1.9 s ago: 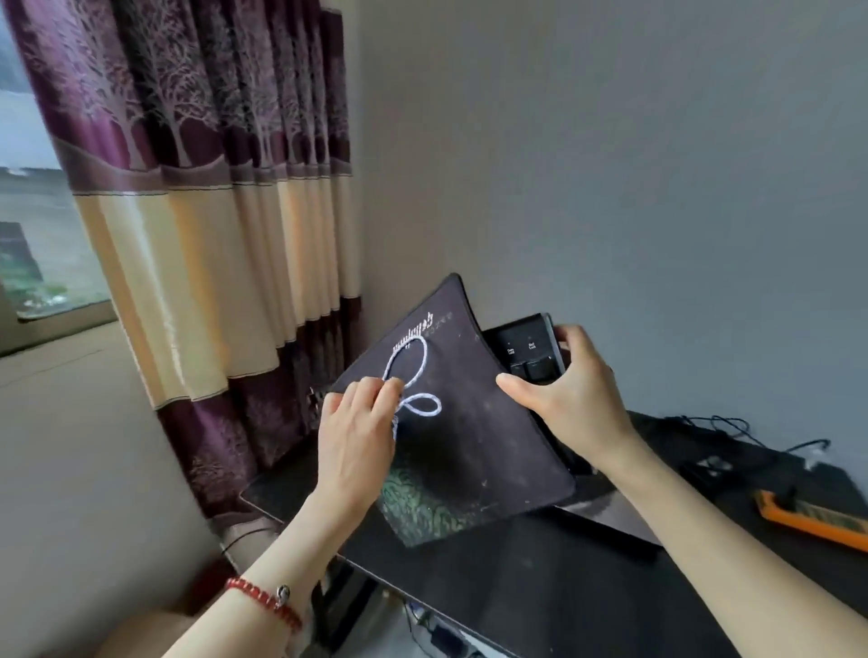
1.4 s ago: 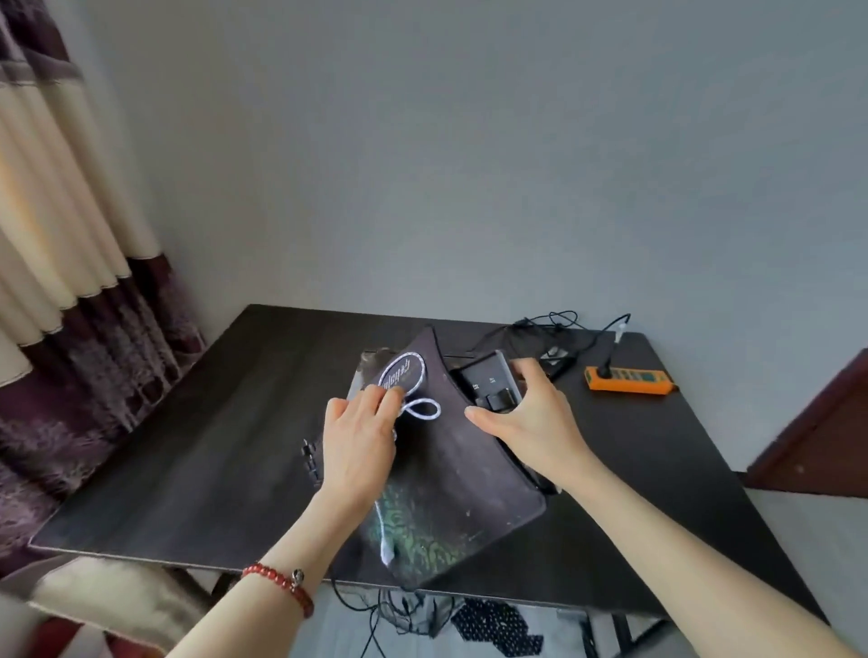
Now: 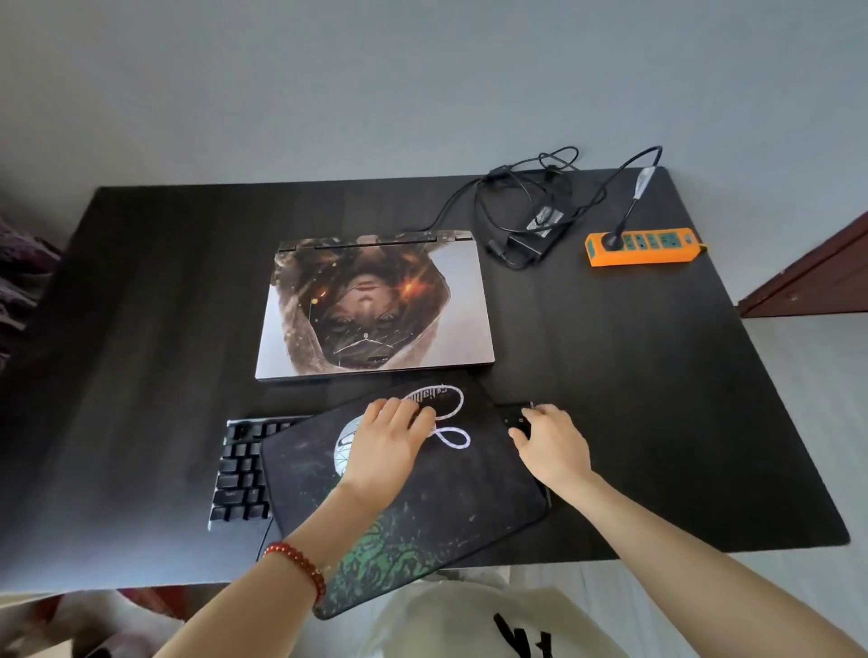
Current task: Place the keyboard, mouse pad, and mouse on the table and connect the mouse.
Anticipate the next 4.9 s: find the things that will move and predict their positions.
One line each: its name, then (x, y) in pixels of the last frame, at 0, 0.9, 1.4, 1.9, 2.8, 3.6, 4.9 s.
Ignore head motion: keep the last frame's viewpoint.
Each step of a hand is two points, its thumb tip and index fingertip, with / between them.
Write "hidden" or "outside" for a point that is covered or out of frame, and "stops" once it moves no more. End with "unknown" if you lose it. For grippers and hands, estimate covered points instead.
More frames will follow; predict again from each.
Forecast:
black mouse pad with green pattern: (404, 488) (626, 410) (639, 404) (659, 398) stops
white wired mouse: (355, 442) (499, 397) (573, 373) (610, 361) (660, 386) stops
white braided USB cable: (445, 417) (580, 336) (615, 327) (609, 306) (619, 299) (642, 278) (638, 280)
left hand: (412, 426)/(419, 425) (521, 376)/(552, 341) (606, 298)/(615, 308) (598, 290)/(615, 293) (534, 318)/(537, 314) (466, 305)/(459, 285) (461, 300)/(457, 280)
right hand: (511, 424)/(524, 407) (750, 358)/(751, 345) (732, 359)/(746, 335) (631, 354)/(643, 330) (631, 422)/(582, 400) (521, 318)/(520, 316) (509, 299)/(501, 296)

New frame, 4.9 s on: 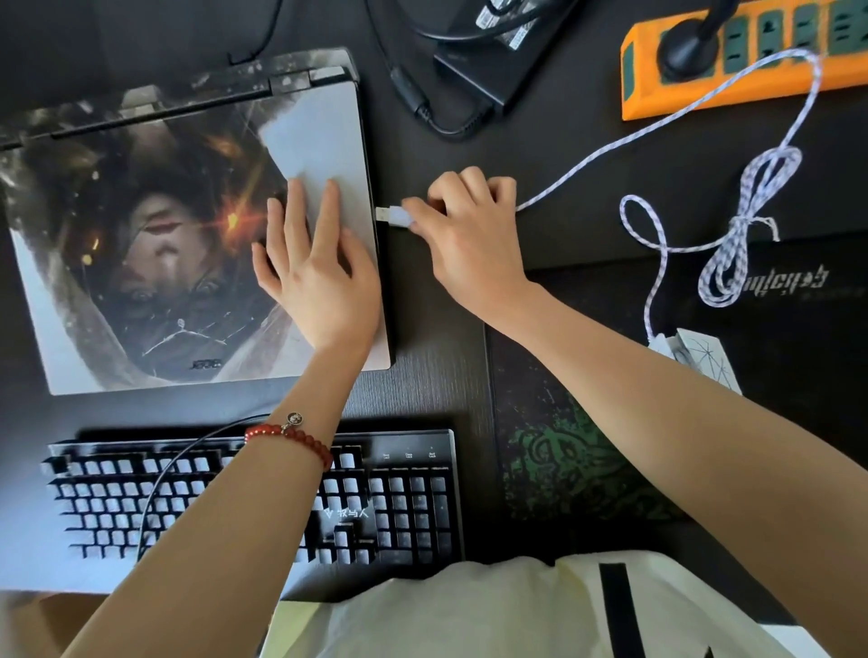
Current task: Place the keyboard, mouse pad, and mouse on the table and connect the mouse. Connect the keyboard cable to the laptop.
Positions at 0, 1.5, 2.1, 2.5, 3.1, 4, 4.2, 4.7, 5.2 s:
black keyboard: (255, 499) (255, 499) (255, 499) (255, 499) (255, 499) (226, 568) (177, 631) outside outside
white braided USB cable: (712, 204) (711, 193) (715, 192) (714, 208) (707, 209) (658, 193) stops
black keyboard cable: (170, 468) (170, 468) (170, 468) (170, 468) (170, 468) (170, 468) (164, 504) (108, 572) outside
left hand: (337, 237)/(329, 188) (337, 240)/(332, 190) (337, 240)/(332, 190) (338, 238)/(334, 191) (337, 241)/(334, 191) (221, 499)/(201, 465) (161, 569)/(97, 557) (60, 621)/(43, 645) outside
right hand: (437, 216)/(421, 211) (426, 211)/(418, 207) (419, 206)/(426, 204) (438, 208)/(411, 203) (415, 222)/(398, 205) (387, 474)/(364, 446) (301, 527)/(279, 495) (97, 600)/(79, 586) outside

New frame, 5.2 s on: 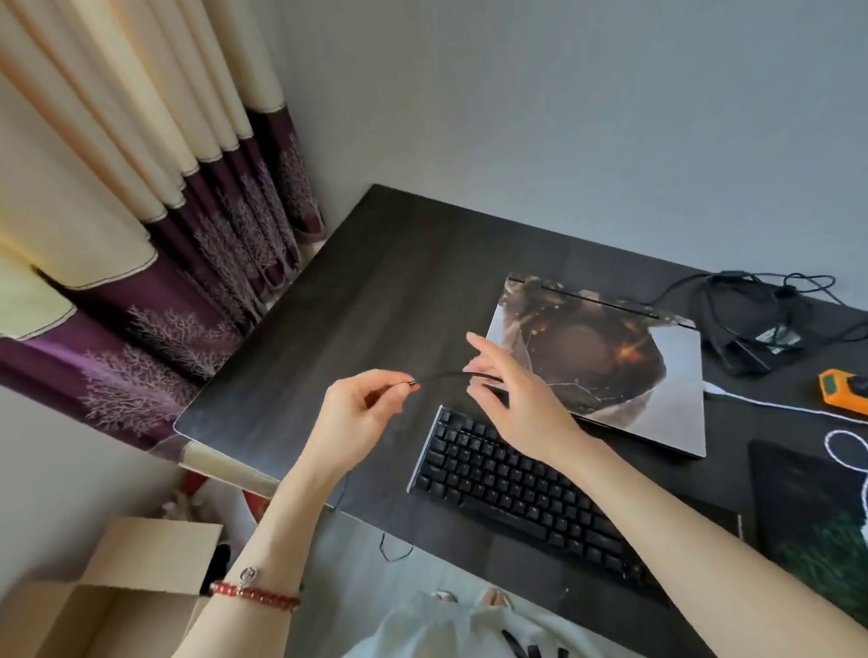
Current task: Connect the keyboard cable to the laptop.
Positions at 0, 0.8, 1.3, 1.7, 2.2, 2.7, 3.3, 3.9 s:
black keyboard cable: (441, 376) (537, 146) (541, 93) (531, 51) (495, 12) (461, 160) (470, 262) (447, 293)
left hand: (402, 383)/(416, 386) (538, 103)/(540, 121) (462, 88)/(468, 94) outside outside (325, 152)/(344, 144) (423, 228)/(429, 240) (386, 268)/(393, 253)
right hand: (469, 383)/(460, 344) (591, 120)/(580, 117) (603, 223)/(581, 235) (641, 92)/(616, 80) (568, 59)/(563, 77) (583, 175)/(569, 177) (490, 249)/(485, 252) (519, 317)/(517, 310)

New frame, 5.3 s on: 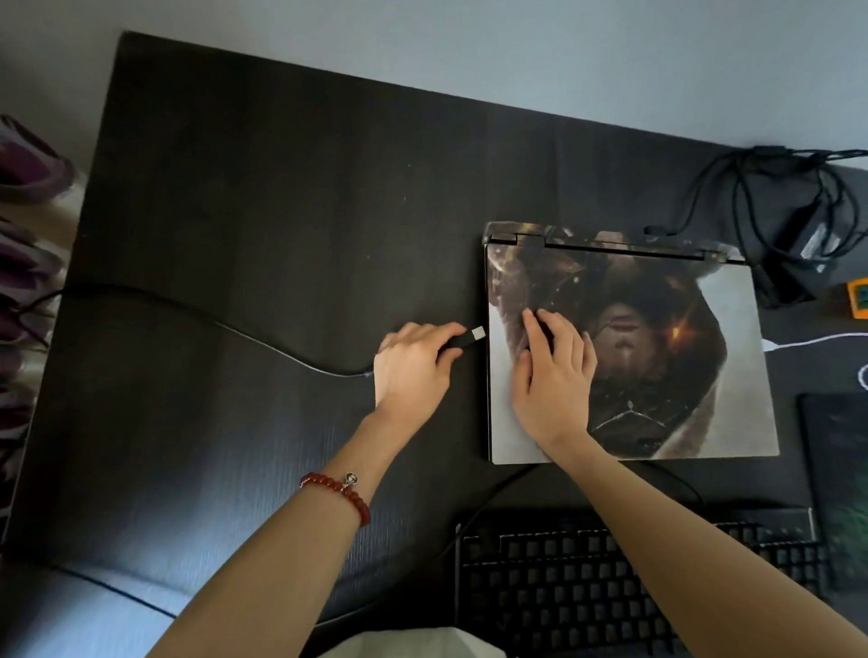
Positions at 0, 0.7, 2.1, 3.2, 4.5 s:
black keyboard cable: (312, 366) (317, 346) (335, 314) stops
left hand: (454, 347)/(458, 328) (445, 354)/(459, 337) (456, 367)/(463, 350) (450, 340)/(455, 341) (455, 358)/(459, 350)
right hand: (528, 350)/(530, 314) (528, 349)/(529, 314) (527, 352)/(529, 315) (529, 351)/(529, 314) (588, 341)/(624, 314)

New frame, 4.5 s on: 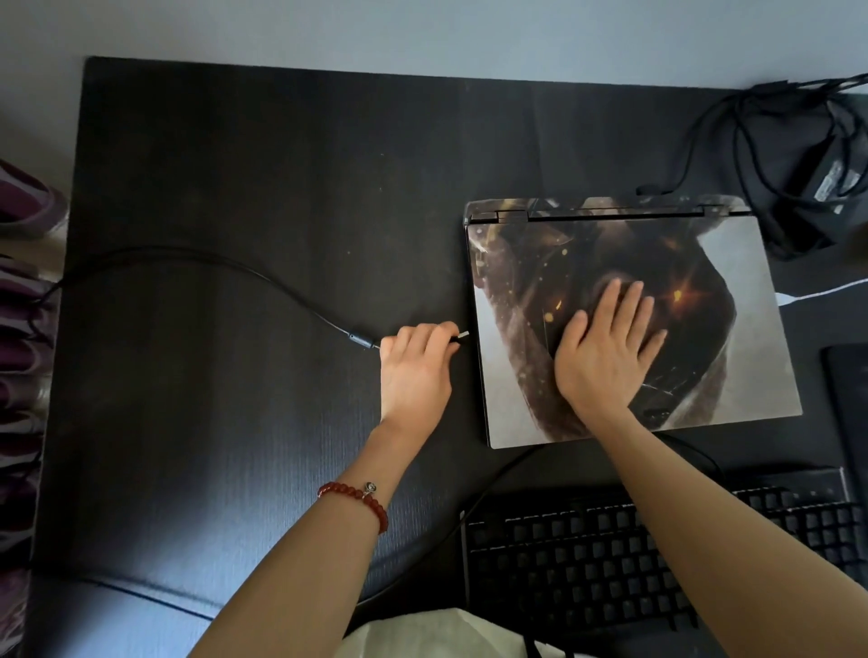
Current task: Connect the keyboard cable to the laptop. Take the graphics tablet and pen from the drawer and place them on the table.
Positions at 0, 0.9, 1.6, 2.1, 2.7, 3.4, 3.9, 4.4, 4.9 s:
left hand: (445, 346)/(449, 337) (446, 352)/(447, 334) (448, 343)/(453, 329) (452, 348)/(454, 332) (459, 348)/(458, 330) (414, 469)/(414, 461) (442, 529)/(435, 464) outside outside
right hand: (582, 315)/(619, 282) (584, 314)/(630, 289) (586, 314)/(630, 289) (584, 315)/(629, 290) (584, 315)/(629, 290) (599, 424)/(605, 383) (772, 634)/(764, 584) outside unknown

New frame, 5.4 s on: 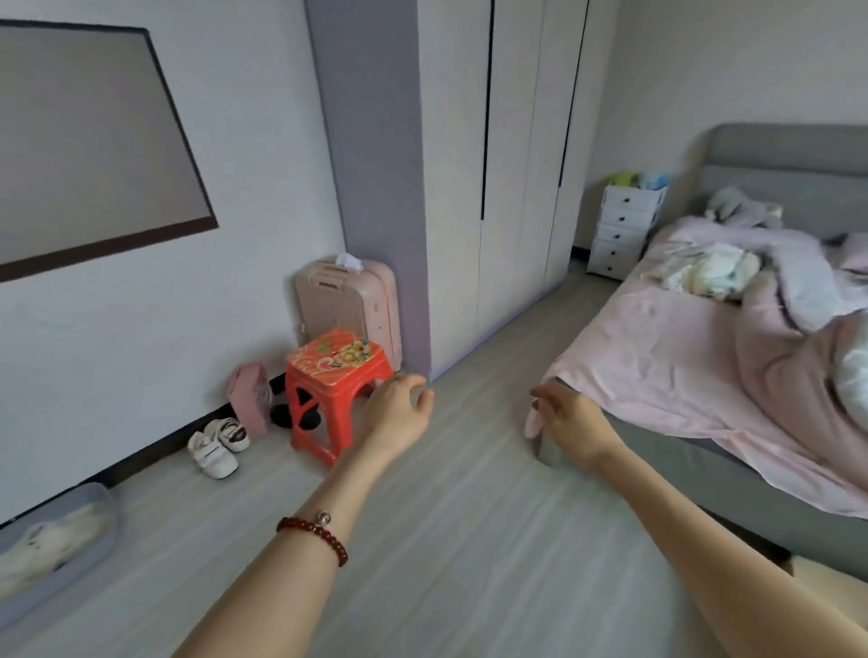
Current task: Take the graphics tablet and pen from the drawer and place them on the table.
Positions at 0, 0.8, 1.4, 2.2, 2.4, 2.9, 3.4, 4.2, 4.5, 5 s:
left hand: (428, 390)/(428, 388) (467, 211)/(467, 213) (548, 185)/(549, 188) (613, 166)/(614, 168) (626, 172)/(626, 174) (627, 191)/(622, 194) (625, 201)/(623, 205) (613, 194)/(612, 194) (617, 205)/(610, 202) (614, 194)/(610, 194)
right hand: (544, 405)/(529, 394) (517, 222)/(513, 223) (581, 195)/(579, 197) (634, 172)/(631, 175) (647, 175)/(645, 177) (648, 188)/(650, 186) (645, 198)/(650, 191) (632, 199)/(632, 203) stops

